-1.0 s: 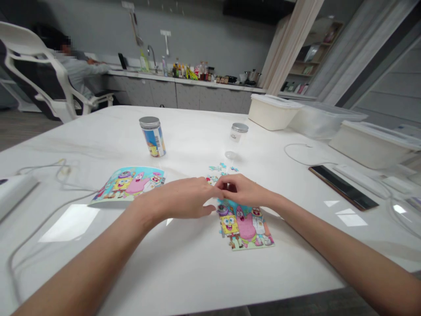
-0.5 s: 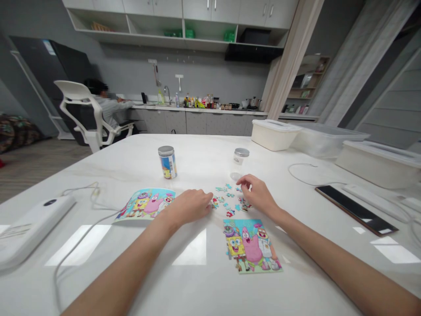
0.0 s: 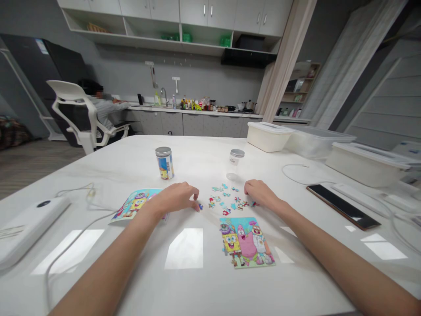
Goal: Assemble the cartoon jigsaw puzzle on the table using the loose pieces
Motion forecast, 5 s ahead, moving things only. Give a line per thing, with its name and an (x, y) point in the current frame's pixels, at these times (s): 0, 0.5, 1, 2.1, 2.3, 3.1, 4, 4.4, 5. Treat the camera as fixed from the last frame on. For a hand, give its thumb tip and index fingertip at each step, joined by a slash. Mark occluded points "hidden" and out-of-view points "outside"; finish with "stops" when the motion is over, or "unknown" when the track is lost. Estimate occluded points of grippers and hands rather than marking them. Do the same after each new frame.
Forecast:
dark blue puzzle piece: (201, 207) (212, 201) (217, 202) stops
left hand: (198, 208)/(195, 203) (212, 203)/(209, 198) (212, 205)/(217, 204) (211, 203)/(212, 203) (212, 203)/(214, 203) (212, 205)/(212, 204) stops
right hand: (247, 189)/(247, 195) (238, 189)/(235, 193) (232, 194)/(229, 189) (226, 198)/(226, 193) (224, 201)/(225, 194) (228, 198)/(223, 196) (226, 201)/(222, 201) (225, 202)/(222, 203) (225, 202)/(219, 199)

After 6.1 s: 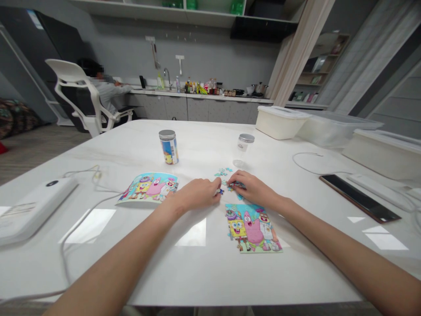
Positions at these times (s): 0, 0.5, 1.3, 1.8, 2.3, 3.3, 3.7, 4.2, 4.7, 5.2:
dark blue puzzle piece: (222, 191) (222, 191) (222, 191) (222, 191) (220, 191) (215, 184) (217, 183) hidden hidden hidden
left hand: (218, 194)/(217, 188) (218, 194)/(216, 192) (218, 194)/(216, 190) (218, 194)/(216, 191) (217, 192)/(215, 191) (210, 185)/(211, 187) (212, 186)/(216, 188) (217, 186)/(215, 185) (220, 187)/(216, 185) (218, 184)/(212, 181)
right hand: (236, 186)/(228, 186) (234, 187)/(228, 186) (236, 188)/(229, 186) (235, 189)/(229, 184) (235, 187)/(231, 188) (245, 177)/(237, 179) (244, 179)/(235, 182) (240, 176)/(233, 176) (239, 178)/(233, 177) (236, 181)/(229, 172)

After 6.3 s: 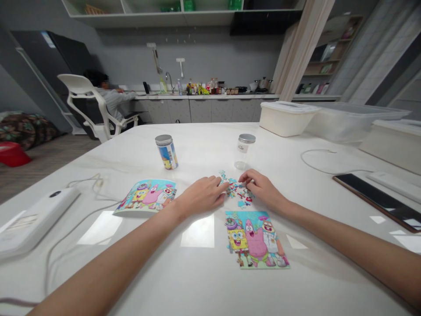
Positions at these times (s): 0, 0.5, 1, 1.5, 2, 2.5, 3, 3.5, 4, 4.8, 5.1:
left hand: (225, 195)/(225, 189) (226, 200)/(229, 198) (230, 203)/(231, 198) (230, 201)/(228, 200) (230, 200)/(227, 200) (230, 200)/(225, 200) (230, 200)/(226, 200) (229, 200)/(225, 201) (229, 196)/(223, 194) (228, 198)/(229, 189) (226, 196)/(232, 186)
right hand: (248, 185)/(240, 184) (250, 191)/(238, 194) (239, 196)/(233, 191) (237, 195)/(234, 196) (238, 199)/(233, 198) (236, 199)/(236, 200) (236, 200)/(234, 198) (239, 197)/(238, 198) (239, 195)/(236, 193) (236, 196)/(235, 189) (236, 195)/(235, 187)

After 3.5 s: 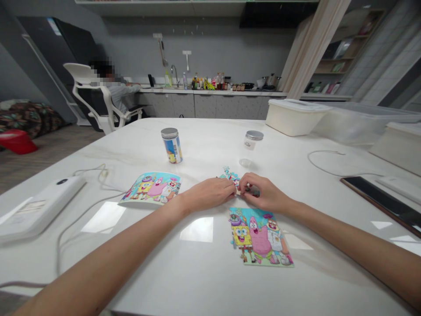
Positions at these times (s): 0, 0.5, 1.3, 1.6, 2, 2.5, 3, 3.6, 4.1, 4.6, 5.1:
left hand: (234, 197)/(229, 197) (233, 192)/(227, 190) (233, 194)/(233, 186) (230, 192)/(237, 183) (227, 191)/(235, 187) (233, 193)/(234, 186) (234, 194)/(233, 188) (232, 193)/(231, 189) (229, 189)/(227, 190) (230, 190)/(227, 191) (221, 177)/(219, 180)
right hand: (244, 194)/(243, 195) (244, 192)/(241, 190) (241, 192)/(240, 186) (241, 192)/(240, 184) (240, 191)/(236, 183) (242, 187)/(237, 185) (242, 188)/(238, 185) (241, 190)/(239, 186) (241, 190)/(239, 187) (242, 189)/(238, 187) (260, 175)/(259, 165)

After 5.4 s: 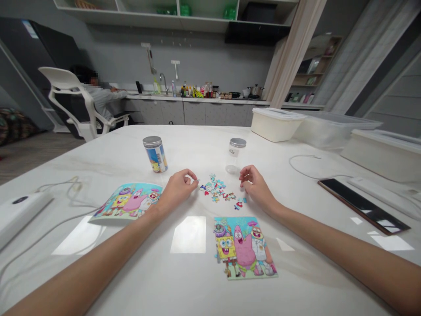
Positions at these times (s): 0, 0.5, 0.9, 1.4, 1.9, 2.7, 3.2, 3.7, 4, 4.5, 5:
dark blue puzzle piece: (203, 187) (203, 187) (203, 187) (198, 192) (201, 195) (200, 195) (200, 194) hidden hidden hidden hidden
light blue puzzle piece: (196, 182) (202, 205) stops
multicolored puzzle piece: (227, 197) (227, 197) (227, 197) (227, 197) (227, 197) (226, 196) (228, 195) (221, 199) (223, 204) (225, 207) (223, 207)
left hand: (200, 182)/(197, 184) (203, 201)/(200, 204) (201, 190)/(203, 187) (201, 195)/(198, 195) (202, 198)/(198, 196) (203, 200)/(198, 194) (203, 200)/(198, 194) (219, 207)/(215, 211) (220, 211)/(218, 216) (224, 216)/(221, 220) (224, 215)/(221, 221)
right hand: (245, 184)/(242, 175) (243, 186)/(240, 177) (243, 187)/(240, 179) (242, 188)/(238, 179) (242, 189)/(238, 181) (234, 199)/(229, 193) (229, 194)/(230, 191) (226, 204)/(220, 201) (227, 200)/(222, 203) (226, 204)/(223, 205) (231, 205)/(222, 207)

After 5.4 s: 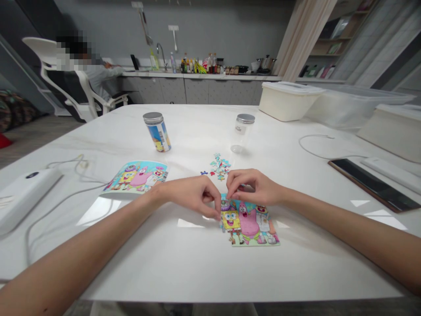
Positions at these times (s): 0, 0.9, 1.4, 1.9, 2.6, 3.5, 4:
multicolored puzzle piece: (228, 198) (225, 234) (229, 240) stops
left hand: (221, 219)/(217, 222) (213, 241)/(221, 242) (215, 250)/(230, 248) (221, 244)/(218, 241) (224, 235)/(204, 229) (222, 200)/(230, 192) (223, 201)/(231, 197)
right hand: (230, 198)/(227, 203) (229, 233)/(226, 236) (230, 221)/(227, 231) (232, 234)/(228, 234) (229, 238)/(235, 234) (239, 164)/(242, 179) (243, 162)/(244, 173)

